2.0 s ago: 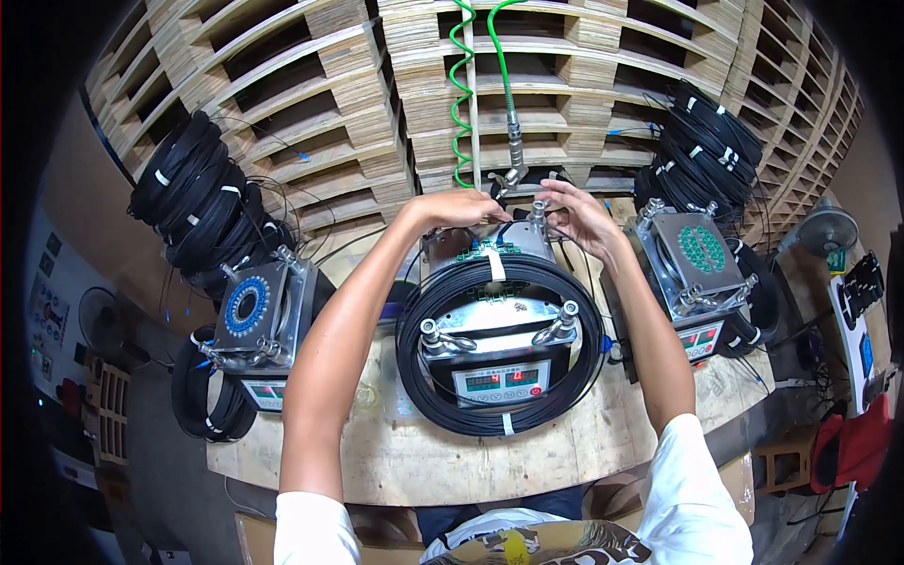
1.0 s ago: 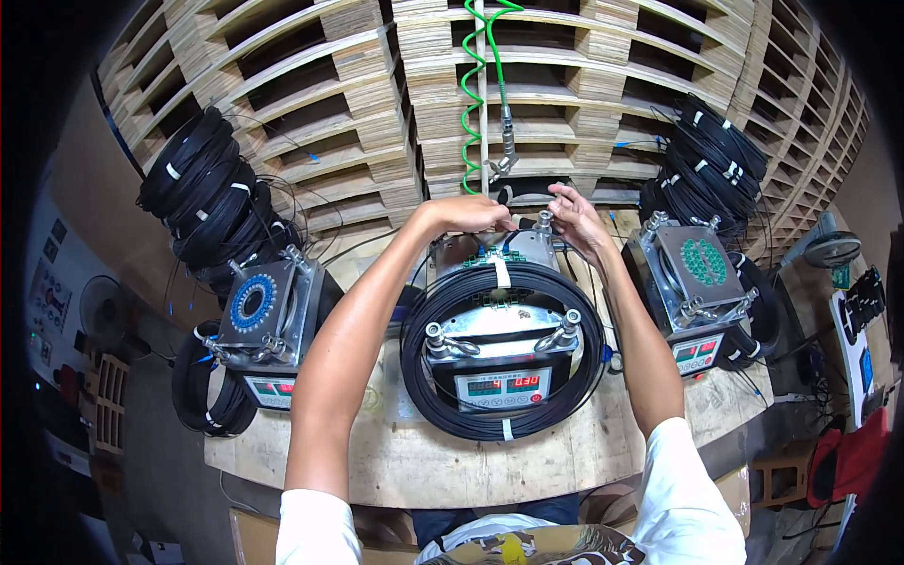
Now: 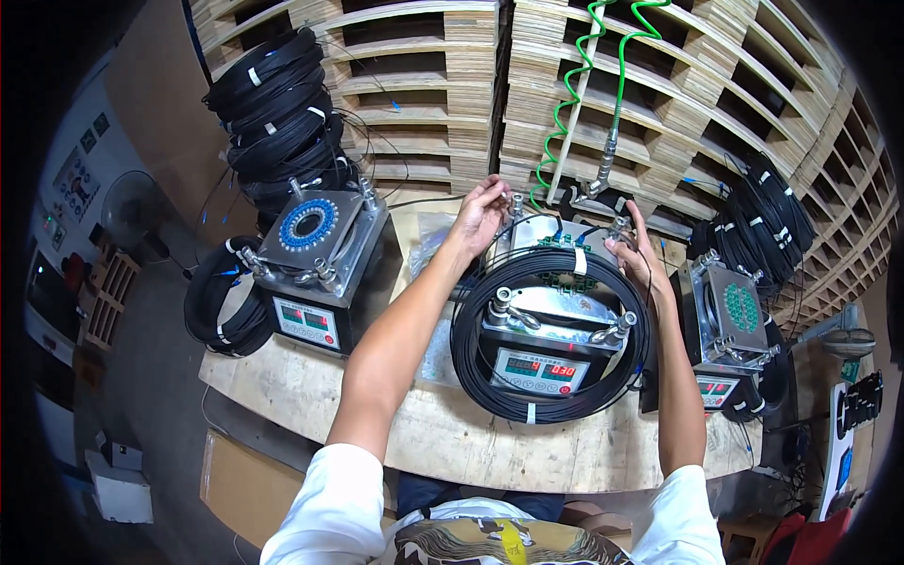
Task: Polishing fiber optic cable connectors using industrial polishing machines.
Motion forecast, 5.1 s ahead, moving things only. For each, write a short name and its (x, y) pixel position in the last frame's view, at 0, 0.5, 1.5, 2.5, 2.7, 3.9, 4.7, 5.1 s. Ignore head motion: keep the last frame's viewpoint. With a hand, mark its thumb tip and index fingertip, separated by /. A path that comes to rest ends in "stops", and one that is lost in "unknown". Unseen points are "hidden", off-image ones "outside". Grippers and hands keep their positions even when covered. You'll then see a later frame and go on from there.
metal clamp lever: (521, 318) (521, 318) (521, 318) (484, 311) (478, 315) (479, 310) (477, 308) (478, 302)
metal clamp lever: (603, 335) (603, 335) (603, 335) (602, 335) (604, 337) (633, 342) stops
left hand: (499, 185)/(499, 179) (488, 180)/(494, 179) (485, 240)/(488, 224) (479, 319)/(477, 304) (484, 325)/(477, 304) (478, 314)/(471, 309) (480, 312)/(473, 308) (480, 308)/(473, 301)
right hand: (605, 246)/(628, 206) (608, 245)/(629, 207) (647, 263)/(651, 241) (603, 349)/(607, 323) (604, 350)/(608, 325) (644, 338)/(647, 337) (615, 361)/(632, 360) (559, 385)/(575, 378)

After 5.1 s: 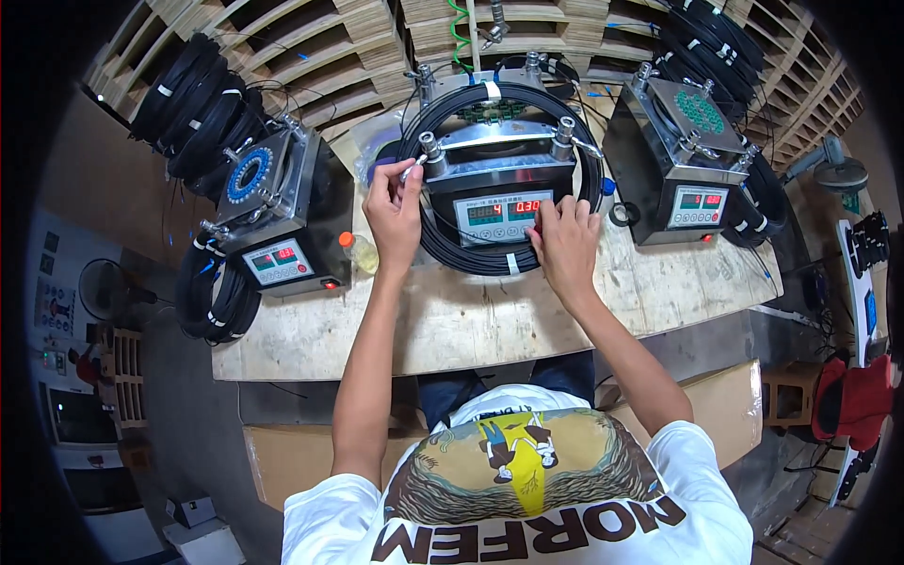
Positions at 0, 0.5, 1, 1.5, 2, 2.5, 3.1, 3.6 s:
left hand: (419, 168)/(412, 167) (417, 169)/(412, 166) (380, 194)/(384, 178) (390, 194)/(419, 189) (374, 184)/(411, 178) (367, 175)/(382, 154) (380, 145)/(394, 141) (413, 180)/(406, 180)
right hand: (535, 229)/(547, 216) (535, 227)/(547, 213) (587, 198)/(604, 179) (571, 200)/(586, 178) (578, 185)/(584, 183) (610, 168)/(604, 149) (607, 122)/(586, 116) (593, 149)/(596, 159)

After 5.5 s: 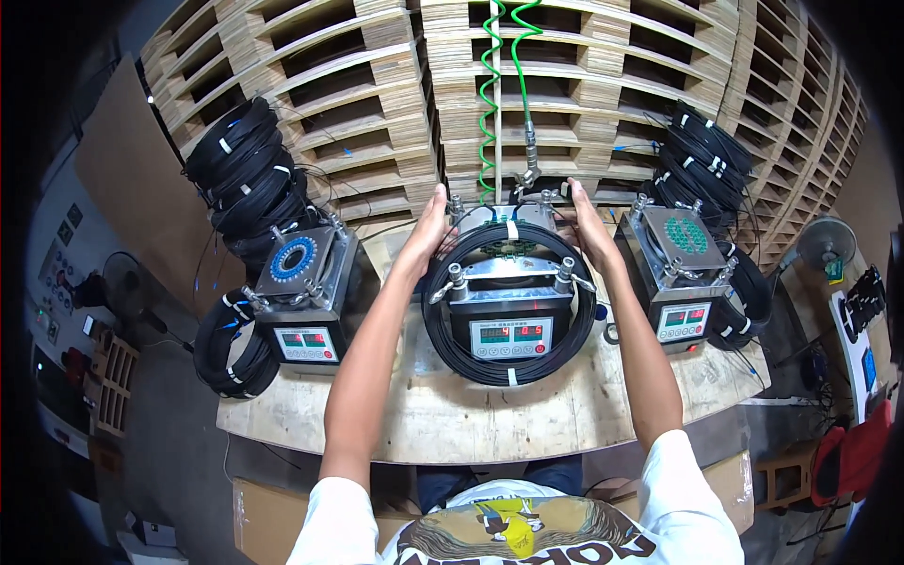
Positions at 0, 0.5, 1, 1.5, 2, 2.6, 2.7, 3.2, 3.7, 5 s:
left hand: (442, 187)/(444, 199) (436, 193)/(451, 208) (451, 187)/(460, 203) (445, 188)/(445, 204) (446, 189)/(445, 203) (447, 193)/(448, 204) (443, 192)/(441, 206) (447, 193)/(441, 198) (427, 196)/(431, 209) (426, 198)/(431, 205)
right hand: (576, 184)/(568, 183) (566, 186)/(559, 190) (560, 191)/(555, 199) (573, 185)/(558, 198) (572, 184)/(556, 198) (576, 186)/(557, 204) (575, 187)/(552, 203) (574, 187)/(561, 196) (587, 186)/(570, 195) (591, 190)/(577, 194)

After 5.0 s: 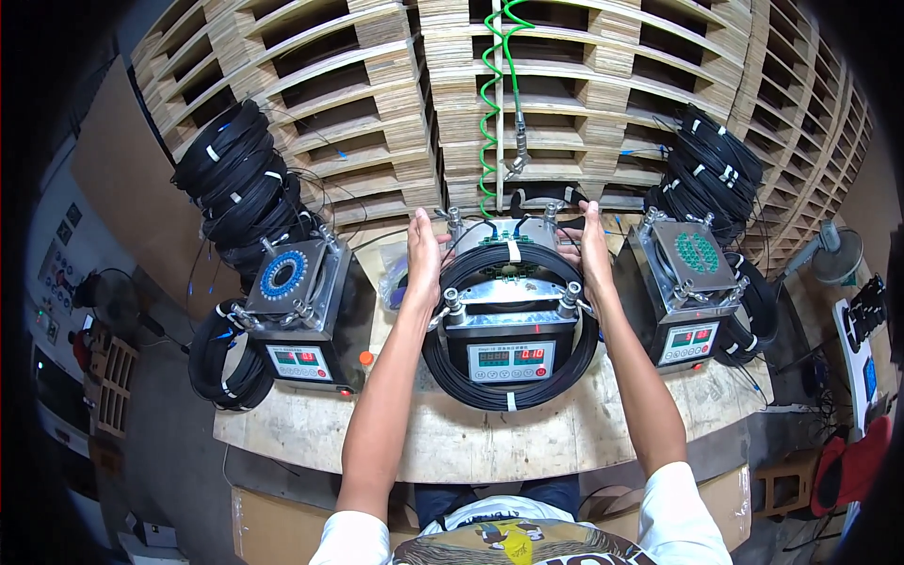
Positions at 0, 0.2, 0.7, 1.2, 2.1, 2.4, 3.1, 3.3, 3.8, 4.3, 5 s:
left hand: (419, 211)/(426, 216) (428, 209)/(434, 217) (436, 210)/(441, 218) (442, 212)/(441, 217) (438, 212)/(429, 212) (445, 209)/(433, 212) (442, 209)/(433, 213) (439, 210)/(434, 212) (438, 208)/(432, 212) (430, 208)/(437, 212) (440, 211)/(442, 214)
right hand: (597, 203)/(581, 205) (589, 205)/(576, 208) (582, 204)/(568, 207) (579, 206)/(563, 218) (578, 204)/(564, 211) (585, 204)/(572, 209) (581, 204)/(572, 203) (577, 204)/(568, 204) (581, 203)/(572, 202) (574, 203)/(565, 197) (567, 205)/(554, 201)

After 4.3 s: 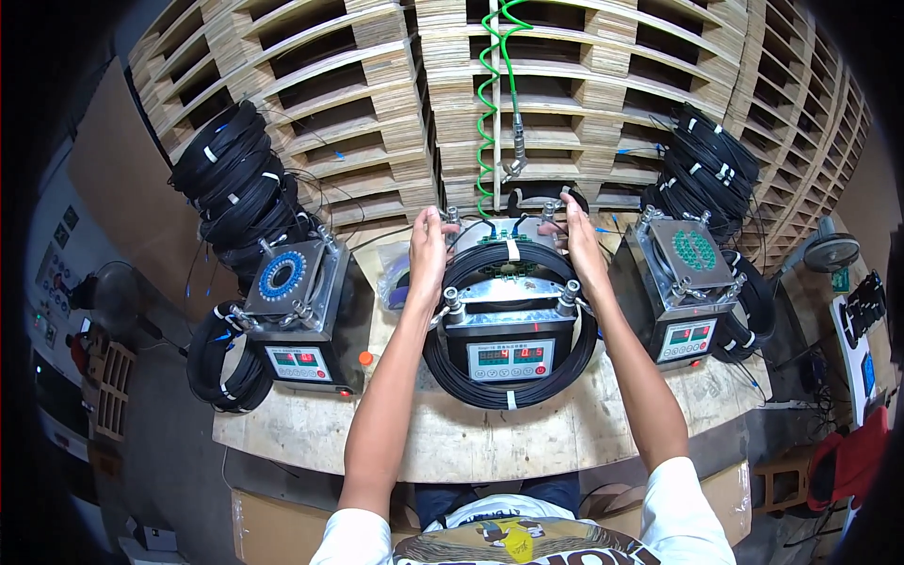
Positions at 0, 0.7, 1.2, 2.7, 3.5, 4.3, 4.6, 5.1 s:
left hand: (430, 208)/(436, 211) (439, 211)/(441, 214) (449, 211)/(459, 218) (444, 212)/(460, 218) (438, 210)/(444, 213) (430, 208)/(430, 213) (439, 206)/(434, 209) (429, 207)/(426, 209)

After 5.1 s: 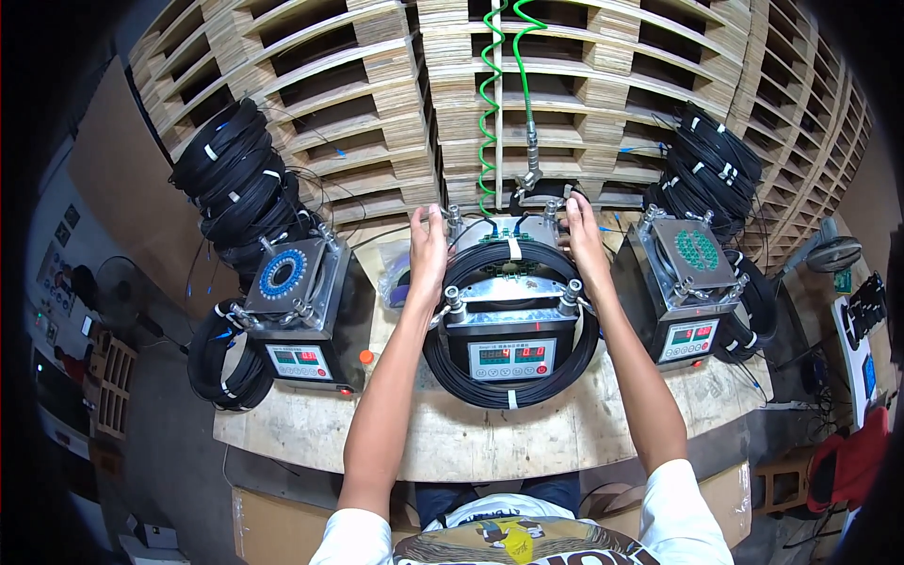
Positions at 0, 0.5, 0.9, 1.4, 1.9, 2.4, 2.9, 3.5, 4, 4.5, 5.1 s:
right hand: (572, 200)/(569, 196) (569, 203)/(570, 196) (571, 202)/(574, 196) (570, 202)/(572, 194) (581, 199)/(578, 188) (588, 199)/(581, 193) (590, 198)/(577, 192) (584, 200)/(574, 194) (584, 200)/(576, 195) (592, 203)/(584, 198) (583, 201)/(571, 196)

